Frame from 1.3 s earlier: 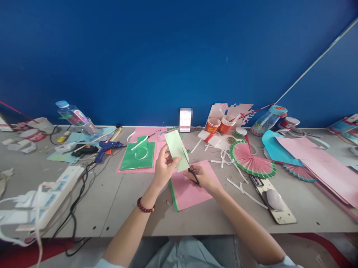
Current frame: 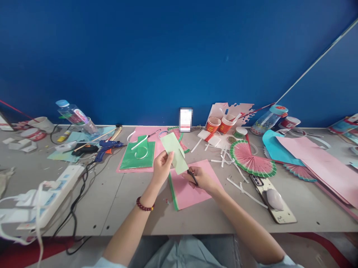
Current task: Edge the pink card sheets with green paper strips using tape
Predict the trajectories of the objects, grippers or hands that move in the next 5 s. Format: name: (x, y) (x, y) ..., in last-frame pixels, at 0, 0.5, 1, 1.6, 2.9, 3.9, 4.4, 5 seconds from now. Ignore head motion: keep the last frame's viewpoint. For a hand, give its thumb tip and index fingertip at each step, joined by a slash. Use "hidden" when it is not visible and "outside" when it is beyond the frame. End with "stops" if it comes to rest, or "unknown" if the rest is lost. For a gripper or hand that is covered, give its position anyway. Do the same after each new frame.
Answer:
light green paper sheet: (175, 153) (178, 156) (179, 157) (179, 157) (180, 162) (179, 164) (179, 167) (181, 168)
left hand: (174, 153)/(174, 157) (178, 156)/(175, 162) (179, 157)/(178, 162) (179, 156)/(179, 162) (182, 159)/(175, 168) (180, 159)/(179, 164) (180, 158)/(176, 166) (182, 160)/(183, 159)
right hand: (183, 177)/(191, 179) (186, 177)/(190, 178) (187, 177)/(188, 177) (187, 177)/(189, 178) (190, 180)/(191, 178) stops

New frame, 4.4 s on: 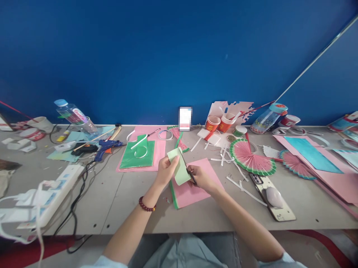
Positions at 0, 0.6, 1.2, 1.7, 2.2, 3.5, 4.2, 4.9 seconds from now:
light green paper sheet: (179, 166) (180, 167) (175, 168) (170, 171) (171, 164) (159, 150) (154, 142) (154, 143)
black-handled scissors: (189, 171) (189, 171) (201, 159) (207, 152) (213, 152) (214, 153) (206, 152) (201, 155)
narrow light green paper strip: hidden hidden (187, 151) (187, 154) (190, 152) (194, 152) (191, 156) (184, 158)
left hand: (180, 157)/(175, 165) (181, 159)/(183, 158) (171, 153)/(177, 151) (170, 155)/(170, 156) (164, 151)/(168, 148) (153, 145)/(150, 150) (175, 155)/(166, 140) (182, 159)/(182, 158)
right hand: (190, 180)/(191, 177) (191, 179)/(191, 177) (194, 161)/(198, 166) (199, 156)/(202, 156) (202, 154)/(207, 155) (204, 153)/(210, 154) (196, 160)/(200, 157) (196, 158)/(207, 164)

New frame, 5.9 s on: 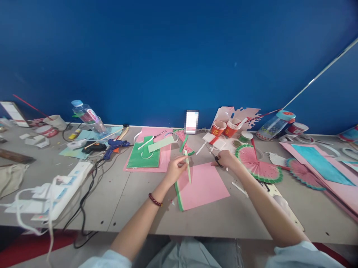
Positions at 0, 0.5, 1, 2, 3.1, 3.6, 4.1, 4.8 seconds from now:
narrow light green paper strip: (189, 169) (189, 169) (190, 170) (188, 170) (191, 154) (191, 154) (180, 157) (183, 157)
thin white tape roll: (171, 137) (171, 137) (171, 137) (179, 128) (195, 163) (195, 169) (199, 178) (193, 185)
left hand: (188, 165)/(189, 157) (187, 168)/(190, 160) (188, 168)/(192, 161) (188, 165)/(190, 161) (191, 164)/(194, 159) (190, 163)/(193, 159) (181, 157)/(181, 155) (184, 156)/(183, 156)

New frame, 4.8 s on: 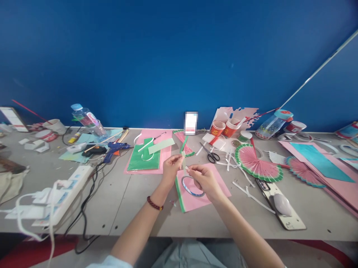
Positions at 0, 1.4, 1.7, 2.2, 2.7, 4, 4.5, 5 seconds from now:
thin white tape roll: (194, 186) (194, 166) (193, 167) (193, 167) (193, 167) (194, 164) stops
right hand: (188, 169)/(187, 172) (183, 155)/(183, 159) (183, 155)/(183, 159) (183, 155)/(183, 159) (184, 156)/(184, 159) (184, 155)/(185, 155) stops

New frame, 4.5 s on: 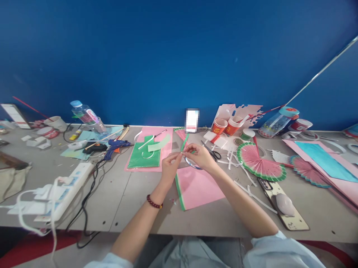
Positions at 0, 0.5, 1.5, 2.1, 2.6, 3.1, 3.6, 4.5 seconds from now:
left hand: (182, 155)/(184, 154) (180, 154)/(180, 155) (179, 153)/(180, 153) (177, 152)/(178, 153) (176, 151)/(177, 153) stops

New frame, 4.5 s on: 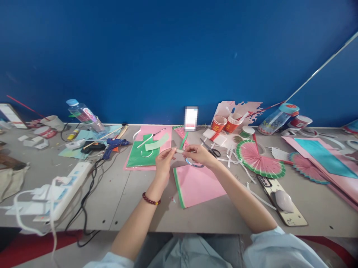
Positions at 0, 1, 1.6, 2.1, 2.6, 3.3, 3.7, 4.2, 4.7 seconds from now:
left hand: (175, 149)/(175, 149) (175, 149)/(175, 151) (179, 151)/(180, 154) (178, 151)/(180, 154) (176, 149)/(177, 154) (176, 148)/(178, 151) (182, 153)/(181, 155) (178, 151)/(178, 154) (178, 151)/(178, 151)
right hand: (182, 153)/(185, 157) (182, 153)/(186, 158) (181, 153)/(186, 153) (181, 154)/(184, 152) (182, 155)/(183, 152) (184, 156)/(184, 152) (183, 156)/(183, 153) (183, 154)/(184, 150) (183, 154)/(186, 151)

